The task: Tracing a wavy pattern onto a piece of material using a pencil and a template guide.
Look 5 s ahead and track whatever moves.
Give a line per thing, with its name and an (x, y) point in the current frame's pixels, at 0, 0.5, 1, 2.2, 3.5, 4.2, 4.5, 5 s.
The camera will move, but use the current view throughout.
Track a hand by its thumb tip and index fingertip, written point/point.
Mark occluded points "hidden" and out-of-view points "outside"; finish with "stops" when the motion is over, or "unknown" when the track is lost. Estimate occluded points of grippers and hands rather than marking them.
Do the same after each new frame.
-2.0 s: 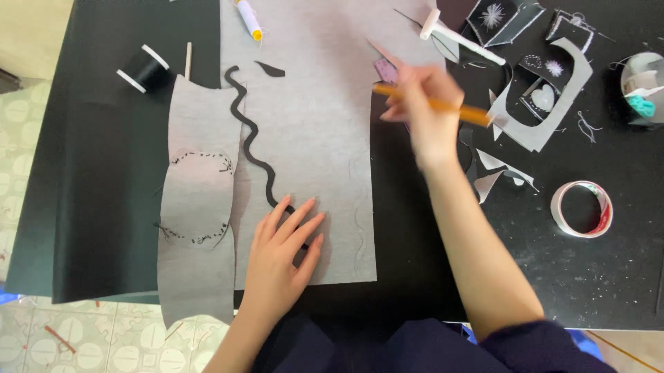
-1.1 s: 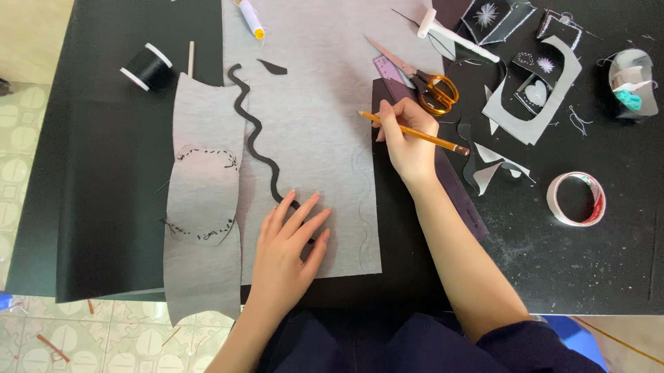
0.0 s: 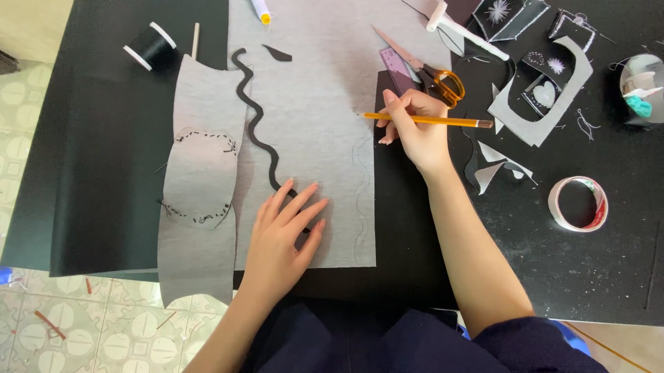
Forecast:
orange pencil: (425, 119) (425, 119) (433, 118) (425, 159) (448, 157) stops
left hand: (321, 224)/(326, 203) (321, 223)/(326, 204) (322, 224)/(327, 203) (320, 224)/(325, 204) (306, 218)/(322, 200) stops
right hand: (386, 94)/(385, 118) (382, 98)/(382, 119) (392, 101)/(390, 126) (388, 129)/(381, 151) (411, 131)/(403, 154) stops

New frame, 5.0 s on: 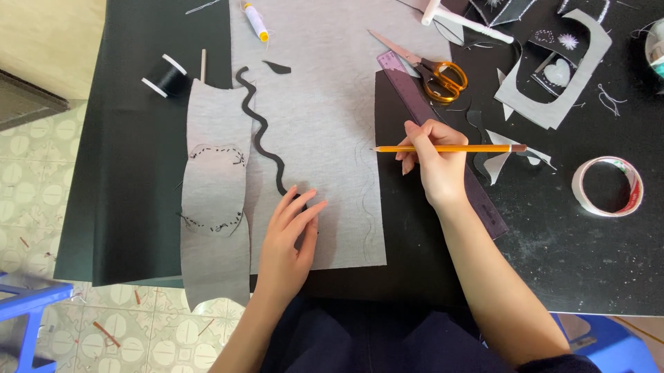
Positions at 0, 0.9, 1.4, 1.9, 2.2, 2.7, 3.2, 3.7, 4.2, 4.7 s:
orange pencil: (448, 148) (425, 169) (427, 168) (429, 171) (421, 158) (420, 161) (433, 162) (435, 200) (433, 205) (434, 208)
right hand: (411, 125)/(403, 146) (380, 157)/(384, 157) (385, 148)/(387, 166) (387, 149)/(389, 171) (382, 139)/(384, 160) (380, 143)/(382, 161) (390, 144)/(393, 169) (394, 175)/(394, 190) (395, 175)/(390, 196) (392, 184)/(389, 205)

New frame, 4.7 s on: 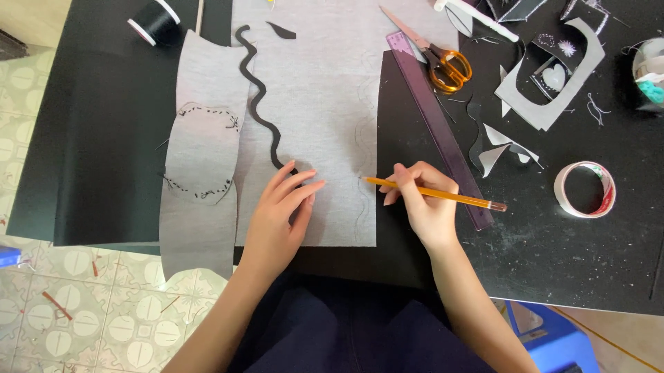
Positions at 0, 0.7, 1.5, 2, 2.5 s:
orange pencil: (434, 193) (427, 196) (434, 194) (439, 196) (439, 252)
left hand: (311, 198)/(324, 184) (310, 197)/(323, 184) (309, 197)/(323, 183) (314, 199)/(323, 183) (329, 207)/(332, 180)
right hand: (395, 165)/(389, 187) (386, 172)/(382, 193) (389, 173)/(385, 199) (394, 179)/(393, 204) (396, 221)/(394, 244)

